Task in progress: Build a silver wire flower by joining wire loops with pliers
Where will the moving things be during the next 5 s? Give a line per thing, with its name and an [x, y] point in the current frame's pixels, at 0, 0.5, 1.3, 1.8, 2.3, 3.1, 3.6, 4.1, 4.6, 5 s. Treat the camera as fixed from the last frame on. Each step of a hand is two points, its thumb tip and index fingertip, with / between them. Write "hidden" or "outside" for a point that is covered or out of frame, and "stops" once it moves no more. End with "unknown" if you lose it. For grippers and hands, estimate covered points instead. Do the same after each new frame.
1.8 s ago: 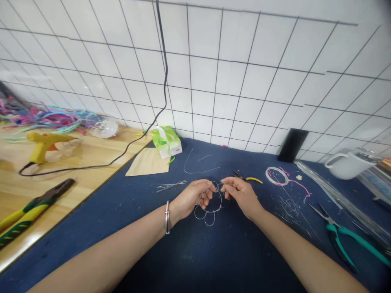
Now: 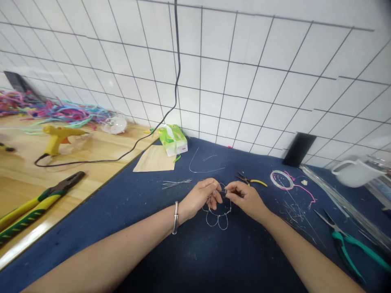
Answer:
silver wire flower: [218, 209] [224, 203] [224, 202] [226, 200] [227, 200] [225, 203] [222, 210] [222, 209] stops
silver wire petal loop: hidden [225, 182] [226, 182] [227, 181] [229, 182] [228, 185] [226, 192] [226, 193] [235, 192] [233, 192]
left hand: [218, 182]/[222, 190] [220, 188]/[222, 189] [222, 191]/[222, 189] [224, 190]/[222, 188] [223, 192]/[223, 188] [225, 189]/[224, 184] [227, 194]/[226, 191] [223, 191]/[222, 191] [224, 190]/[222, 190] [221, 185]/[222, 189]
right hand: [229, 195]/[227, 190] [234, 188]/[233, 183] [234, 188]/[234, 183] [236, 187]/[235, 182] [237, 187]/[234, 181] [235, 189]/[233, 184] [229, 194]/[227, 188] [232, 191]/[230, 187] [240, 190]/[239, 188] [238, 191]/[237, 188]

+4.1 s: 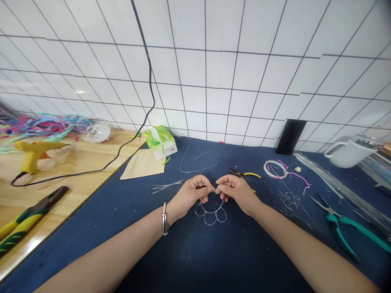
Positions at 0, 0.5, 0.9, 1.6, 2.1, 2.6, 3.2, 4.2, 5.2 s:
silver wire flower: [211, 207] [211, 204] [210, 204] [207, 196] [209, 198] [211, 204] [210, 211] stops
silver wire petal loop: [215, 190] [226, 188] [225, 187] [227, 191] [228, 189] [222, 192] [221, 191] [220, 189] [216, 192]
left hand: [212, 188]/[211, 188] [212, 188]/[211, 187] [209, 183]/[211, 186] [201, 176]/[203, 178] [204, 178]/[209, 180] [211, 187]/[212, 186] [212, 197]/[215, 197] [215, 194]/[213, 191] [210, 193]/[211, 193]
right hand: [221, 187]/[219, 183] [232, 185]/[231, 183] [230, 186]/[229, 183] [236, 187]/[231, 187] [235, 186]/[230, 187] [224, 189]/[221, 188] [228, 184]/[223, 185] [226, 186]/[221, 184] [222, 190]/[217, 189]

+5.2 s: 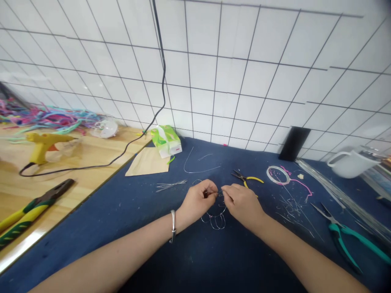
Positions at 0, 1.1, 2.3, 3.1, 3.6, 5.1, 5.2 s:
silver wire flower: [215, 211] [216, 215] [215, 200] [215, 201] [216, 206] [216, 218] [216, 218]
small yellow-handled pliers: [246, 180] [246, 180] [247, 182] [248, 178] [235, 191] [234, 196] [234, 196]
left hand: [214, 195]/[216, 195] [223, 195]/[221, 200] [212, 185]/[212, 187] [212, 184]/[211, 188] [216, 188]/[215, 193] [220, 198]/[219, 200] [220, 197]/[219, 200]
right hand: [227, 192]/[222, 191] [228, 187]/[224, 186] [248, 189]/[245, 180] [239, 183]/[239, 185] [233, 192]/[236, 192] [229, 196]/[231, 197] [228, 196]/[230, 196]

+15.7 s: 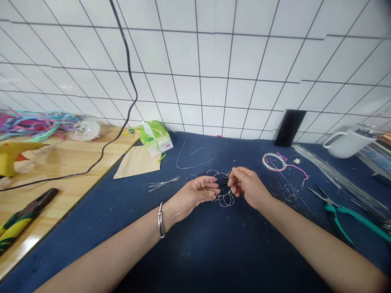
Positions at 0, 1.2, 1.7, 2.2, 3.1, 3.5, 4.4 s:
silver wire flower: [222, 190] [213, 203] [212, 209] [215, 207] [213, 209] [214, 209] [215, 206]
left hand: [215, 195]/[217, 180] [215, 188]/[216, 187] [217, 193]/[217, 198] [216, 192]/[216, 196] [215, 189]/[217, 197] [216, 192]/[216, 198] [215, 188]/[215, 194]
right hand: [235, 168]/[232, 177] [224, 179]/[223, 188] [220, 183]/[220, 190] [221, 184]/[220, 190] [222, 184]/[217, 189] [222, 185]/[217, 186] [223, 183]/[216, 185]

